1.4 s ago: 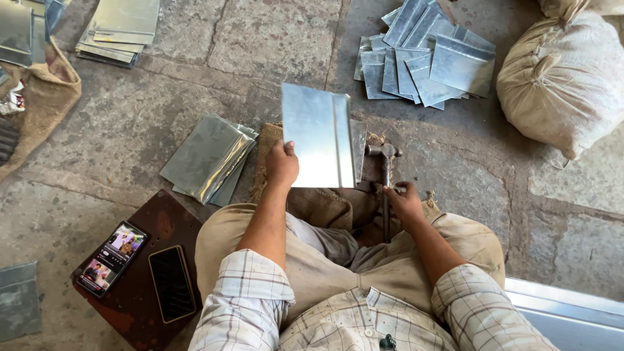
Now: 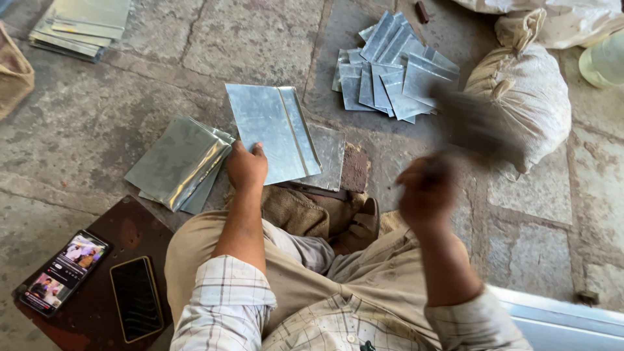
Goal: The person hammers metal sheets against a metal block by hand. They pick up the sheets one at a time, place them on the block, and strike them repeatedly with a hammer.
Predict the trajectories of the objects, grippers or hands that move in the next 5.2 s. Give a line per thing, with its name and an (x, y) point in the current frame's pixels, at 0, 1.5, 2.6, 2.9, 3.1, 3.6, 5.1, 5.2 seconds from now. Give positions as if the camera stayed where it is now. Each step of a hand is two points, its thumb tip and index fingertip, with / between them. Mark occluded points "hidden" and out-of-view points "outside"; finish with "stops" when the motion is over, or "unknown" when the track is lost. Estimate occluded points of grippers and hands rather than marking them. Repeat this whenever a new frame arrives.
rectangular metal sheet with folded seam: (273, 133) (284, 135) (288, 140) (291, 146) (292, 147) (289, 148) (292, 165) (292, 165)
hammer: (458, 146) (583, 149) (353, 166) (558, 138) (552, 255) (558, 142) (562, 153) (566, 209)
left hand: (259, 144)/(246, 148) (267, 145)/(253, 148) (269, 147)/(254, 147) (272, 148)/(255, 148) (272, 151)/(253, 148) (273, 152)/(249, 140) (272, 164)/(254, 139) (271, 166)/(254, 141)
right hand: (421, 158)/(418, 163) (547, 171)/(551, 161) (357, 194)/(363, 191) (512, 163)/(498, 155) (458, 189)/(463, 178) (487, 177)/(474, 167) (518, 173)/(494, 162) (511, 209)/(499, 183)

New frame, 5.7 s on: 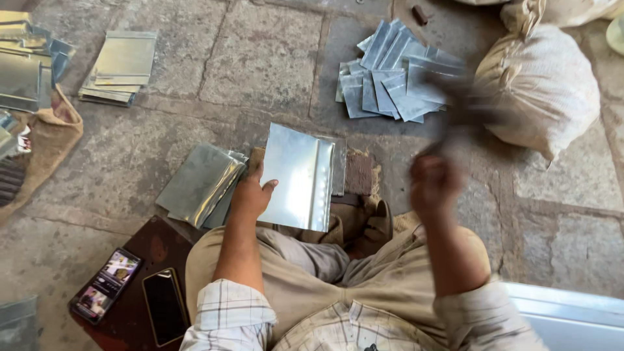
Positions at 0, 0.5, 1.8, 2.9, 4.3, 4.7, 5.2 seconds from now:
rectangular metal sheet with folded seam: (296, 177) (292, 181) (297, 190) (302, 194) (285, 166) (281, 150) (297, 172)
hammer: (451, 125) (347, 176) (370, 157) (374, 118) (354, 175) (349, 171) (356, 172)
left hand: (277, 184)/(262, 164) (270, 185)/(257, 167) (275, 197)/(257, 176) (278, 202)/(262, 182) (266, 174)/(263, 176) (256, 162)/(254, 166) (246, 167)/(229, 154)
right hand: (432, 158)/(425, 162) (350, 195)/(357, 200) (366, 171)/(373, 166) (377, 142)/(375, 151) (354, 190)/(358, 203) (353, 188)/(354, 203) (360, 183)/(357, 202)

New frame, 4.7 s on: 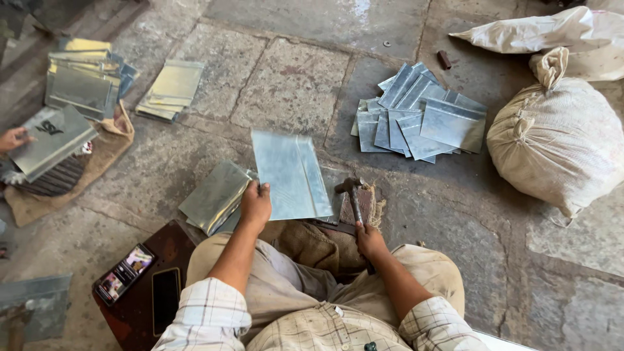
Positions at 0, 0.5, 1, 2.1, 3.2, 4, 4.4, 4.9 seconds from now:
rectangular metal sheet with folded seam: (292, 176) (303, 198) (299, 187) (294, 183) (295, 183) (303, 188) stops
hammer: (354, 203) (362, 205) (368, 190) (447, 242) (410, 198) (496, 239) (363, 189) (342, 218)
left hand: (268, 185)/(266, 188) (259, 188)/(245, 176) (281, 196)/(269, 196) (283, 195)/(269, 203) (285, 195)/(269, 203) (291, 199)/(271, 203) stops
right hand: (356, 219)/(356, 234) (363, 215)/(359, 233) (365, 220)/(368, 223) (390, 233)/(394, 234) (380, 218)/(384, 217) (459, 245)/(451, 220) (366, 206)/(363, 218) (345, 222)/(346, 227)

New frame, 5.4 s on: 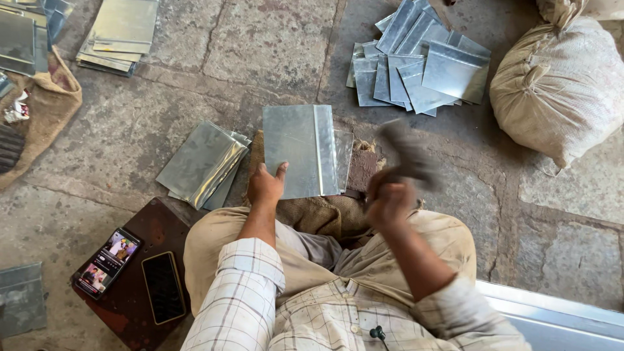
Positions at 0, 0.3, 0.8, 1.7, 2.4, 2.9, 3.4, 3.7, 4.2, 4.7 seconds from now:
rectangular metal sheet with folded seam: (300, 151) (303, 153) (306, 157) (302, 156) (305, 157) (304, 158) (305, 159) (305, 160) (308, 162) (309, 163)
hammer: (396, 171) (381, 146) (349, 184) (413, 138) (484, 142) (394, 137) (351, 179) (438, 138) (380, 139) (356, 177)
right hand: (391, 186)/(377, 188) (382, 163)/(377, 184) (352, 186)/(353, 196) (409, 164)/(393, 166) (459, 171)/(440, 163) (401, 158)/(388, 173) (357, 188)/(360, 199) (418, 174)/(409, 164) (383, 162)/(379, 174) (361, 185)/(360, 198)

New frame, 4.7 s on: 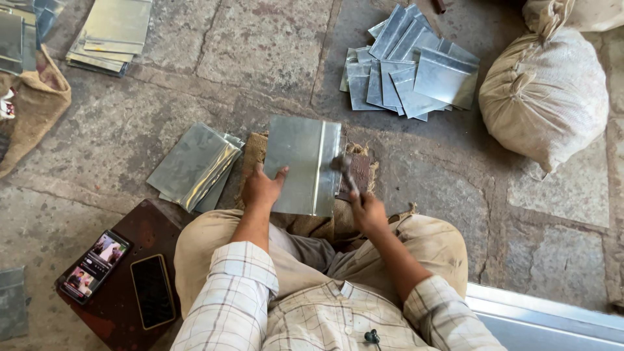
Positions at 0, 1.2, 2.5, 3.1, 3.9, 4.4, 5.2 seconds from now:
rectangular metal sheet with folded seam: (302, 166) (298, 170) (301, 175) stops
hammer: (349, 179) (363, 175) (356, 177) (374, 173) (352, 155) (362, 165) (362, 135)
right hand: (353, 188)/(353, 201) (359, 183)/(358, 189) (353, 183)/(355, 193) (370, 180)/(361, 187) (357, 173)/(358, 185) (346, 177)/(356, 176) (369, 157)/(367, 167)

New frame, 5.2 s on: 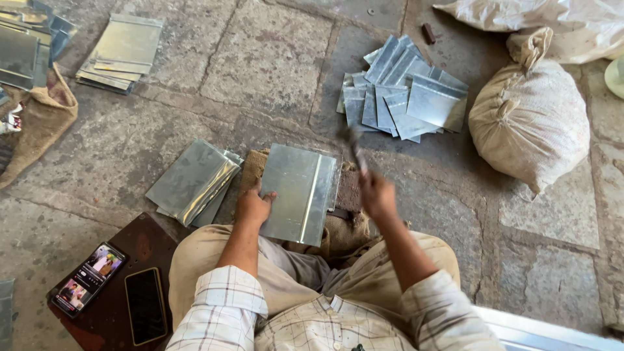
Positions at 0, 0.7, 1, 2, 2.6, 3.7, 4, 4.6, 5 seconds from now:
rectangular metal sheet with folded seam: (296, 194) (296, 196) (296, 195) (296, 194) (288, 179) (285, 165) stops
hammer: (358, 156) (374, 141) (378, 163) (352, 175) (340, 199) (395, 164) (511, 261) (522, 230) (337, 197)
left hand: (275, 192)/(259, 177) (274, 194)/(258, 179) (274, 195)/(259, 180) (276, 191)/(256, 186) (268, 180)/(252, 183) (274, 172)/(256, 176) stops
right hand: (364, 177)/(362, 187) (382, 161)/(374, 178) (370, 169)/(361, 182) (352, 182)/(354, 193) (349, 210)/(352, 223) (399, 196)/(395, 200) (455, 247)/(432, 222) (488, 237)/(464, 212) (355, 215)/(357, 220)

